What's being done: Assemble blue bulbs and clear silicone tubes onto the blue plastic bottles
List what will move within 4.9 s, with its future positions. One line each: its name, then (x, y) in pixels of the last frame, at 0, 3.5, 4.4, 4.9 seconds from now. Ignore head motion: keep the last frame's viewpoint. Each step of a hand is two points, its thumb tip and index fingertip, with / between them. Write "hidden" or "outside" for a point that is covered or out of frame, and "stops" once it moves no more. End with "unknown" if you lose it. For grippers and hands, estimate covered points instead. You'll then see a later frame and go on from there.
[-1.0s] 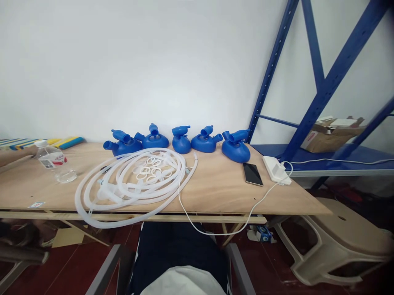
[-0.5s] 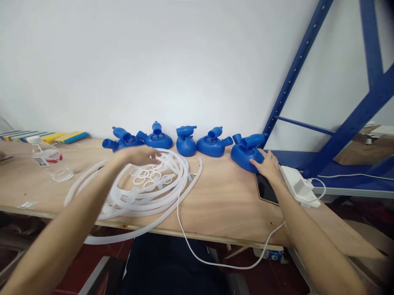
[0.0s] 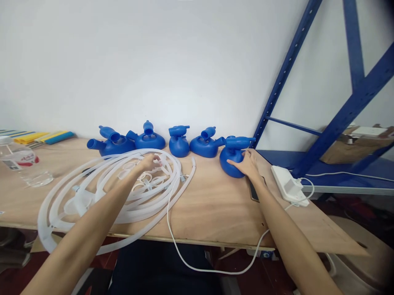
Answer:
blue plastic bottle: (234, 160) (207, 182) (206, 177) (207, 176)
left hand: (165, 164)/(160, 162) (188, 164)/(197, 163) (178, 144)/(182, 146) (154, 180)/(156, 174)
right hand: (228, 160)/(241, 154) (210, 175)/(208, 162) (204, 187)/(216, 156) (186, 181)/(190, 165)

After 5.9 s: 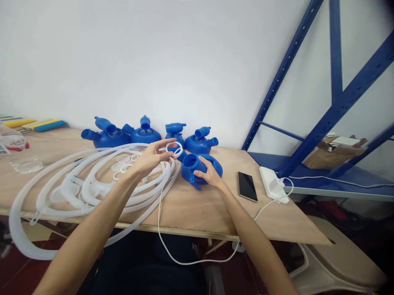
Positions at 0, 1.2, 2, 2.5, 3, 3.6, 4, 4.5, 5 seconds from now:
white sealing ring: (174, 148) (189, 172) (201, 161) (204, 157) (208, 163) stops
clear silicone tube with connector: (123, 150) (123, 150) (123, 150) (123, 150) (128, 150) (134, 149) stops
left hand: (179, 154)/(179, 141) (190, 176)/(195, 159) (196, 161)/(208, 156) (160, 162)/(160, 154) unknown

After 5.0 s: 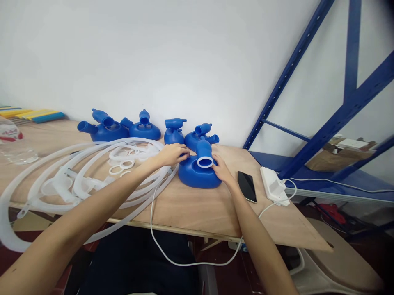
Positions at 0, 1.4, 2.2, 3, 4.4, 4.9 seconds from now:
clear silicone tube with connector: (126, 142) (126, 142) (123, 131) (141, 82) (116, 139) (119, 130)
left hand: (188, 156)/(188, 157) (189, 156)/(185, 155) (122, 128)/(119, 130) (140, 73)/(138, 64) (99, 144)/(90, 144) (111, 117)/(109, 119)

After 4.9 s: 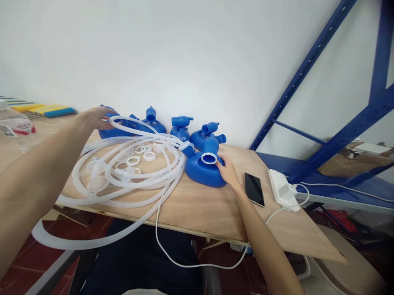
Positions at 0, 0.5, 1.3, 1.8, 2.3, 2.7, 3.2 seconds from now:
clear silicone tube with connector: (128, 127) (128, 120) (130, 137) (138, 127) stops
left hand: (120, 113)/(117, 115) (115, 83)/(115, 88) (104, 122)/(103, 129) (115, 169)/(118, 168) (134, 146)/(133, 146) (140, 143)/(141, 140) (144, 153)/(151, 147)

